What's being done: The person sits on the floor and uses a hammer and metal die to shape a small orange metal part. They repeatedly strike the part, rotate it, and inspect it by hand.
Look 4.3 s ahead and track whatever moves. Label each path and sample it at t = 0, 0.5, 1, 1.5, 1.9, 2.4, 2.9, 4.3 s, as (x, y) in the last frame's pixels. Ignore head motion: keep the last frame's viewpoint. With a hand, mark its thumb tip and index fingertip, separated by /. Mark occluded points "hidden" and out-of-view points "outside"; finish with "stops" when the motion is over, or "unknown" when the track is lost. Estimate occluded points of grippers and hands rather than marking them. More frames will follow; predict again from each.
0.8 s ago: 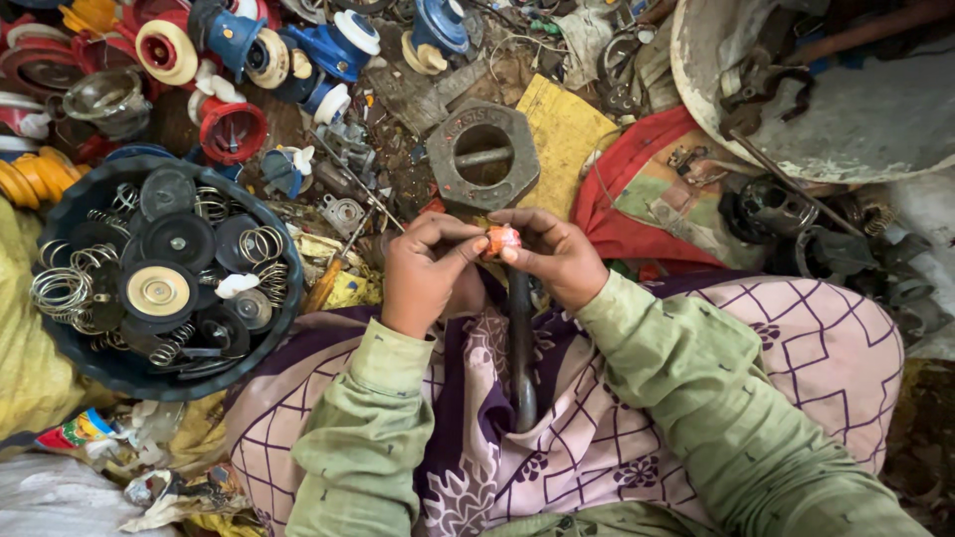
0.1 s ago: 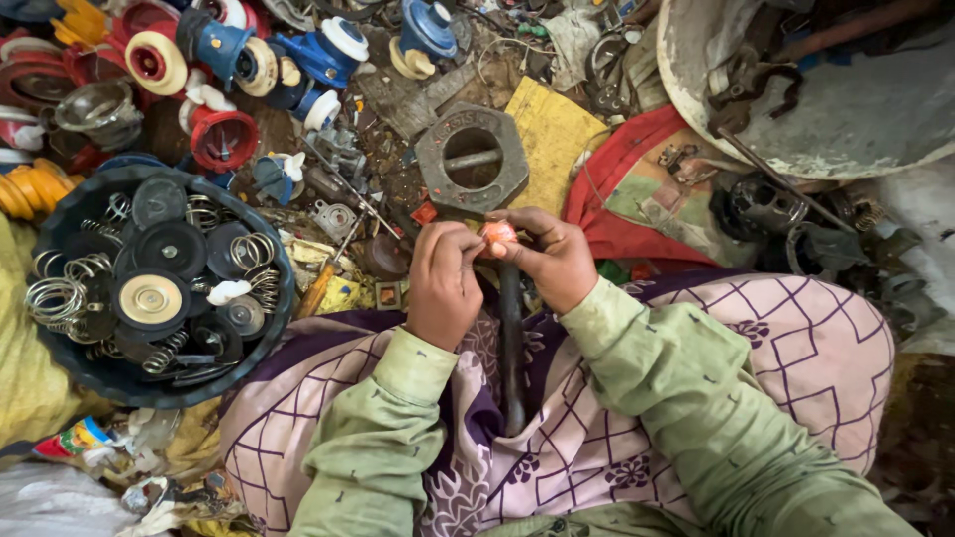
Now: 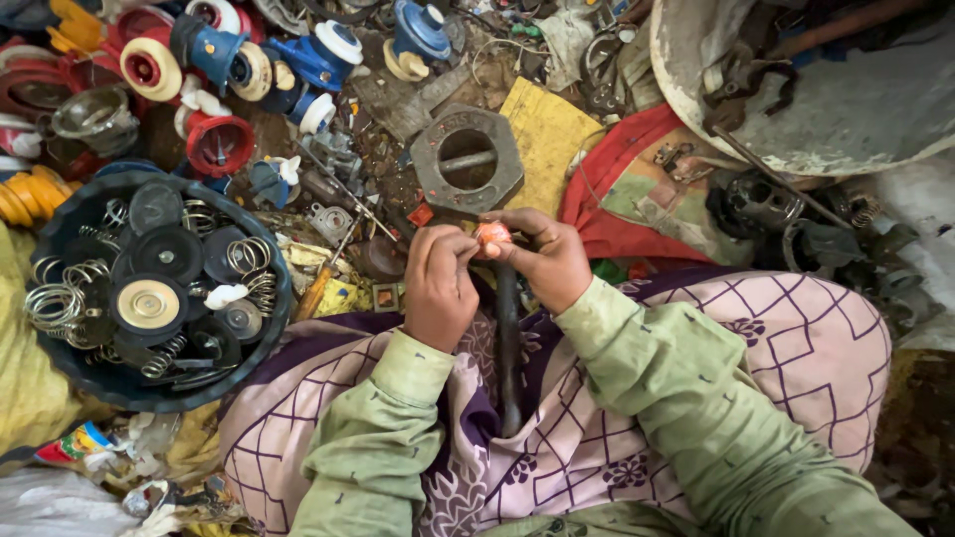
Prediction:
small orange cap-like part: (492, 237) (490, 234) (500, 244) (498, 242) (497, 246) (495, 253) (496, 281) (481, 254)
thin pale wrapper strip: hidden hidden hidden hidden hidden hidden (474, 274) (457, 252)
left hand: (467, 251)/(467, 243) (442, 228)/(451, 243) (483, 239)/(490, 262) (491, 251)/(495, 274) (501, 257)/(507, 275) (479, 258)/(478, 248) (335, 245)/(325, 230) (464, 249)/(457, 247)
right hand: (489, 248)/(486, 219) (506, 221)/(486, 213) (507, 234)/(487, 219) (509, 226)/(486, 226) (506, 227)/(494, 234) (500, 240)/(489, 245) (500, 256)/(492, 270) (482, 271)/(475, 235)

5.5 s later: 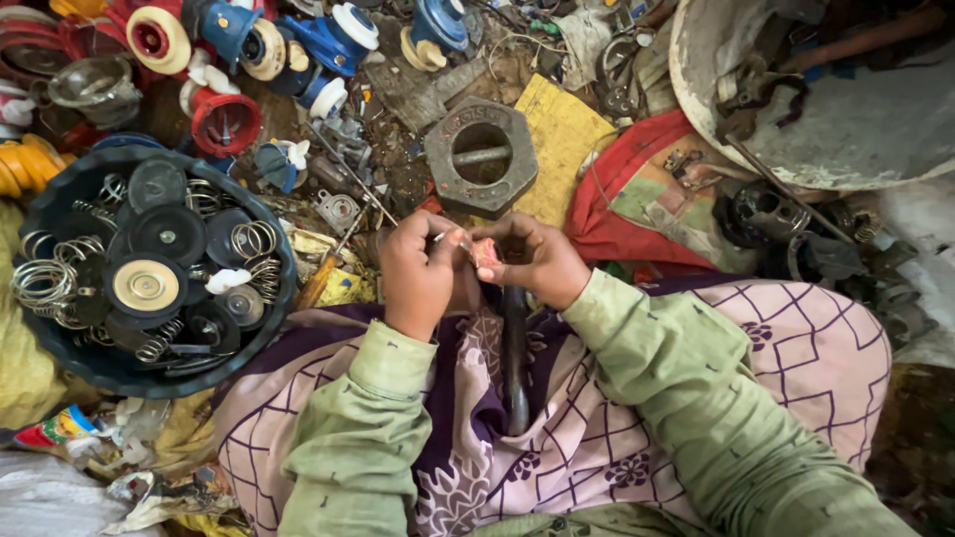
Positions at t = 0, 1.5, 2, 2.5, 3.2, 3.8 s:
small orange cap-like part: (485, 254) (490, 247) (540, 198) (510, 224) (506, 226) (525, 294)
thin pale wrapper strip: (460, 239) (438, 230) (354, 242) hidden hidden hidden
left hand: (458, 229)/(449, 234) (375, 202)/(379, 210) (267, 202)/(278, 207) (371, 203)/(338, 174) (512, 250)/(495, 232) (492, 279)/(491, 282)
right hand: (484, 277)/(478, 239) (484, 275)/(479, 233) (552, 192)/(545, 181) (529, 220)/(525, 208) (523, 211)/(505, 215) (542, 294)/(538, 274)

